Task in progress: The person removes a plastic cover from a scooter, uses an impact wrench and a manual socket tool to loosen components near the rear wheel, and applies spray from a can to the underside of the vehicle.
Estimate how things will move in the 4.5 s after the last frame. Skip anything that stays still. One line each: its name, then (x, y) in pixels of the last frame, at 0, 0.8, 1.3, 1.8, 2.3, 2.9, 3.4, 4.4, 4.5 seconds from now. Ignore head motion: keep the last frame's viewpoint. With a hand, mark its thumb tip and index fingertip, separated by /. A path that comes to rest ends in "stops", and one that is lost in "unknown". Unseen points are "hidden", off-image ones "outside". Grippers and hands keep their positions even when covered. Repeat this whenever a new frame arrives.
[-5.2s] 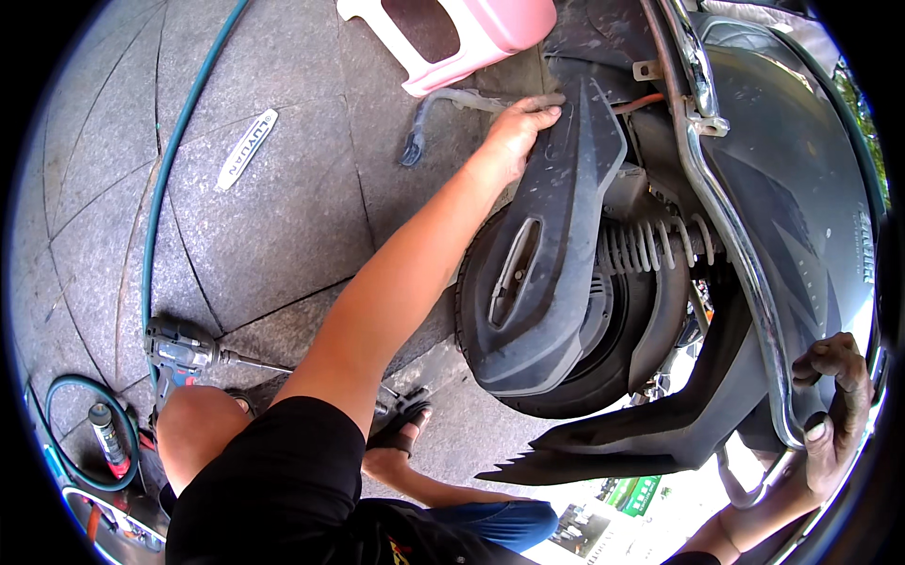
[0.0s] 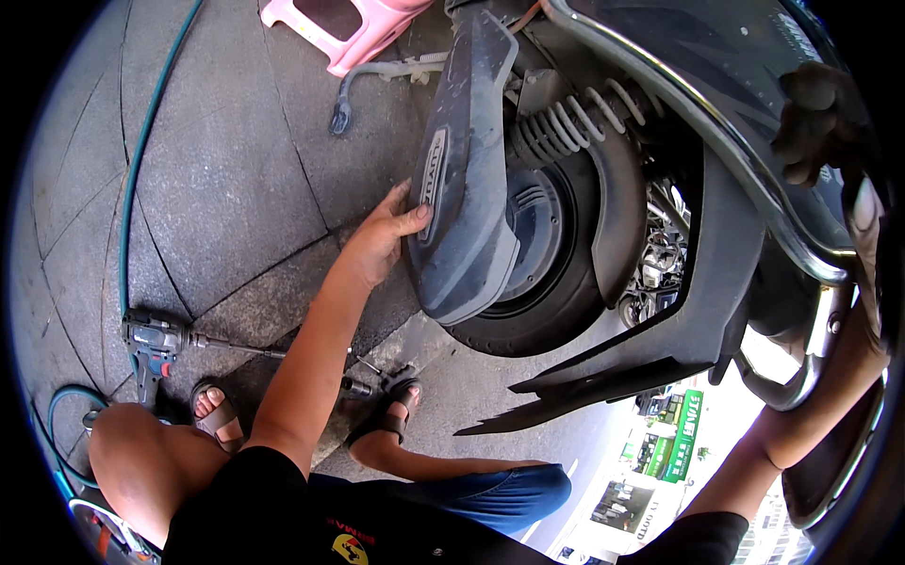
pink plastic stool: (346, 28) (346, 28) (346, 28) outside hidden hidden hidden hidden hidden
impact wrench with extension bar: (156, 343) (156, 343) (156, 343) (156, 343) (156, 343) (163, 334) (136, 325) (94, 347) (94, 347)
chrome sockets: hidden hidden (336, 348) (336, 348) (336, 348) (336, 348) (300, 388) (390, 520) (390, 520)
left hand: (431, 207)/(419, 187) (427, 148)/(448, 165) outside/(338, 4) outside unknown
right hand: (862, 160)/(793, 68) (350, 339)/(366, 269) (275, 334)/(291, 310) (323, 390)/(329, 367) (282, 365)/(291, 340) (367, 350)/(382, 333) (318, 386)/(327, 361) (399, 282)/(424, 274) (380, 297)/(405, 290)

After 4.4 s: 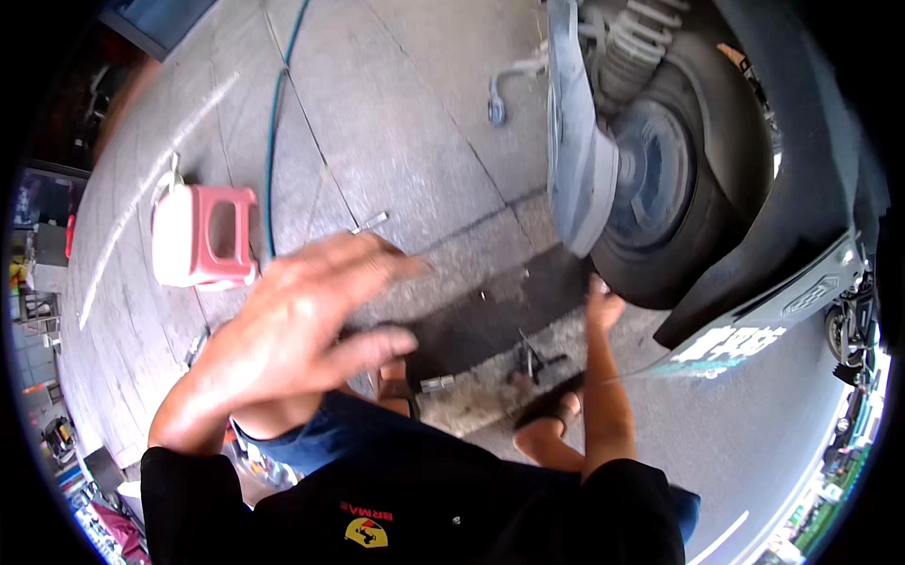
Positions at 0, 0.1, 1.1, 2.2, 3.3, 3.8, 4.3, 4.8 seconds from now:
spray can with red straw: (600, 287) (591, 294) (215, 301) hidden hidden hidden hidden hidden
left hand: (382, 318)/(385, 246) (414, 378)/(423, 304) (217, 382)/(278, 324) unknown
right hand: (590, 273)/(616, 267) (570, 286)/(597, 282) (270, 278)/(217, 324) unknown

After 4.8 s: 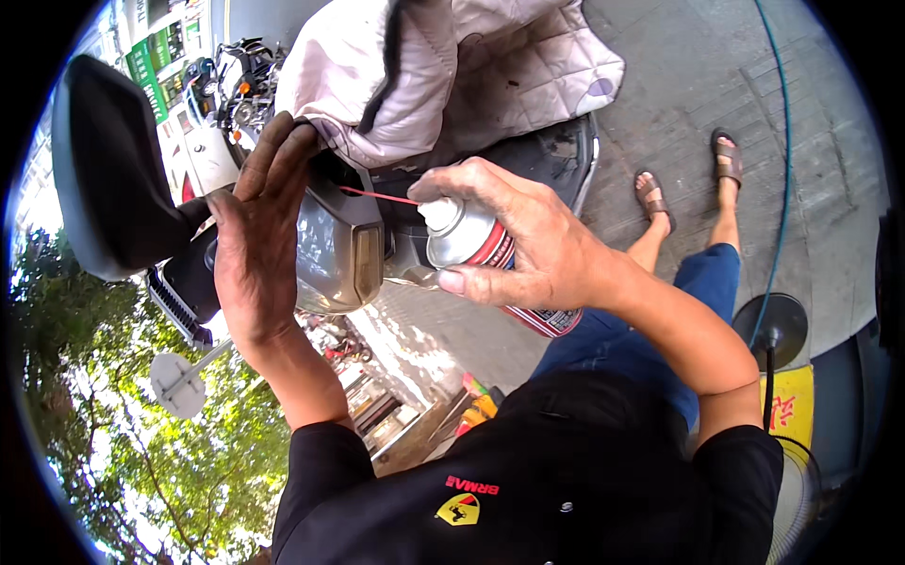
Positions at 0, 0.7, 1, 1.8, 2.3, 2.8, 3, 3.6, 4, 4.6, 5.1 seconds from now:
spray can with red straw: (495, 261) (483, 173) (475, 110) (586, 80) (488, 100) (462, 91) (467, 85) (465, 88) (489, 89) (509, 92) (485, 98)
pink quilted scooter cover: (431, 78) (410, 86) (411, 67) (414, 78) (390, 81) (396, 87) (390, 93) (405, 89) (404, 80) (394, 86) (353, 107)
left hand: (198, 195)/(280, 125) (319, 136)/(290, 99) (372, 86)/(304, 35) (393, 91)/(351, 29) (375, 77)/(342, 48) (380, 57)/(349, 33) (373, 63)/(346, 39) (375, 60)/(354, 32) (389, 62)/(358, 30) (393, 62)/(364, 27) (390, 60)/(356, 30)
right hand: (448, 282)/(423, 186) (435, 191)/(405, 124) (430, 128)/(403, 64) (567, 102)/(518, 57) (453, 107)/(420, 71) (423, 100)/(399, 69) (432, 94)/(404, 61) (420, 93)/(394, 59) (450, 98)/(421, 66) (484, 103)/(442, 81) (468, 114)/(424, 85)

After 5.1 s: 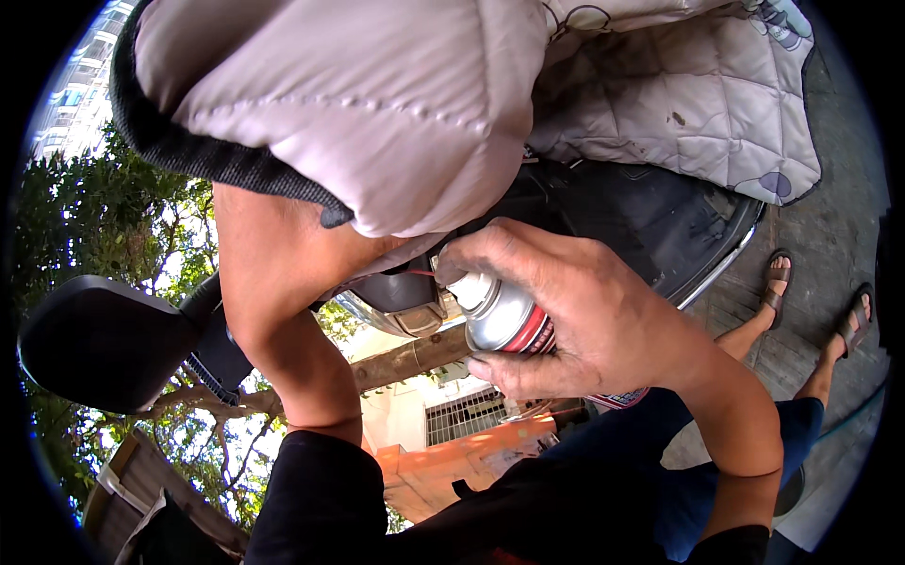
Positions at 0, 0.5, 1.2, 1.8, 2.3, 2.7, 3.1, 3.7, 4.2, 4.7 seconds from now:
spray can with red straw: (534, 329) (538, 340) (529, 339) (509, 313) (529, 316) (841, 408) hidden hidden hidden hidden
pink quilted scooter cover: (438, 106) (444, 99) (502, 81) (568, 59) (627, 52) (642, 104) (539, 118) (491, 86) stops
left hand: (414, 194)/(373, 91) (397, 181)/(369, 103) (423, 189)/(394, 91) (431, 153)/(362, 18) (434, 139)/(357, 13) (493, 174)/outside (546, 417)/(573, 323) (694, 328)/(696, 315) (811, 142)/(812, 161) unknown
right hand: (488, 359)/(461, 260) (492, 372)/(470, 276) (483, 378)/(454, 286) (421, 366)/(400, 278) (433, 366)/(415, 291) unknown

